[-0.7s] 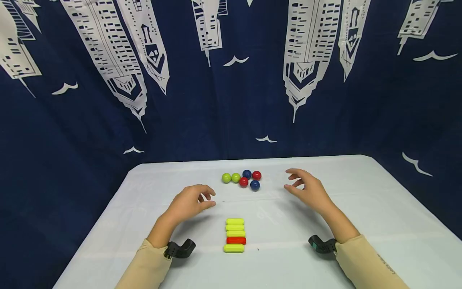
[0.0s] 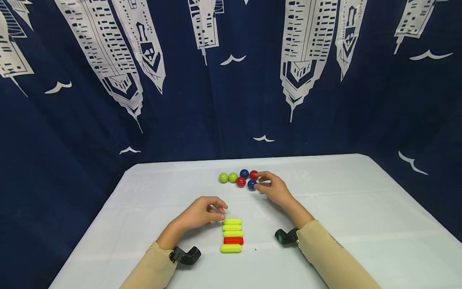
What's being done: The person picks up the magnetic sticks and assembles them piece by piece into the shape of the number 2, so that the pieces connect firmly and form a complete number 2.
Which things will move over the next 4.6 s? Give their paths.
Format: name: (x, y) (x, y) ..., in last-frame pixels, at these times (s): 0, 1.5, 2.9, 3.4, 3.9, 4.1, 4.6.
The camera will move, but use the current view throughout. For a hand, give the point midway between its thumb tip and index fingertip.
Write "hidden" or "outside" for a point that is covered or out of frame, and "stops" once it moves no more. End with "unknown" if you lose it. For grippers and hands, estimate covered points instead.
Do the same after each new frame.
yellow magnetic stick: (232, 222) (231, 219) (239, 198) (241, 198) (242, 198) (242, 198) (245, 196)
blue magnetic ball: (252, 185) (254, 188) (257, 197) (255, 198) (255, 197) (255, 198) (258, 195)
left hand: (231, 214) (233, 219) (240, 198) stops
right hand: (260, 181) (260, 188) (262, 196) (260, 197) (260, 197) stops

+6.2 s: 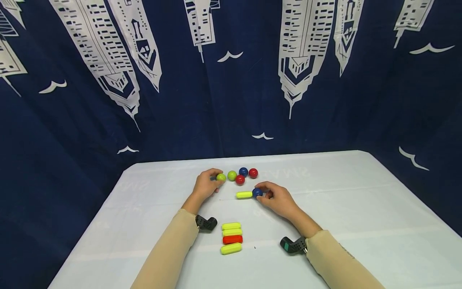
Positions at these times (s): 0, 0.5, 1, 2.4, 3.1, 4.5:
green magnetic ball: (221, 178) (221, 185) (228, 195) stops
left hand: (228, 177) (228, 184) (235, 194) stops
right hand: (262, 193) (262, 193) (262, 193) (261, 191) (259, 189) (238, 224)

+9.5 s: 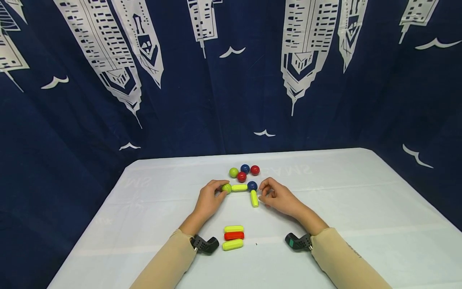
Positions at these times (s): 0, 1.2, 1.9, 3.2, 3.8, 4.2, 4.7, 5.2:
red magnetic ball: (255, 170) (255, 170) (255, 170) (254, 171) (257, 172) (259, 176) (257, 195) (258, 208)
right hand: (265, 194) (257, 185) (264, 173) (260, 171) (264, 171) (263, 175) (262, 196) (263, 208)

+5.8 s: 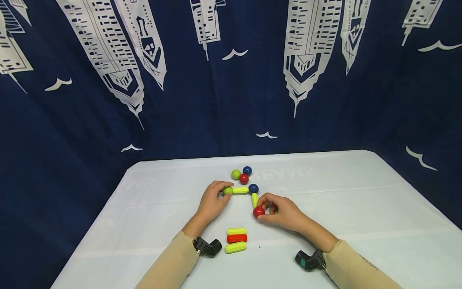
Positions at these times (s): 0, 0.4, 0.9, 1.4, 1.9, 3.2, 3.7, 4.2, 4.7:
left hand: (237, 190) (241, 185) (255, 186) (254, 188) (254, 188) (247, 185) (243, 201) (244, 225) (242, 228)

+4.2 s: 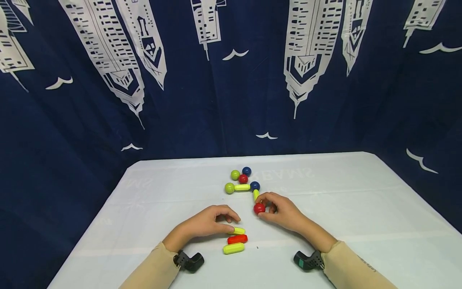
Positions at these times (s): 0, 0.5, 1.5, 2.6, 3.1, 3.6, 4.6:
yellow magnetic stick: (237, 230) (235, 228) (238, 210) (244, 211) stops
left hand: (243, 226) (240, 229) (239, 211) (243, 212) (244, 212) (243, 212) (232, 177)

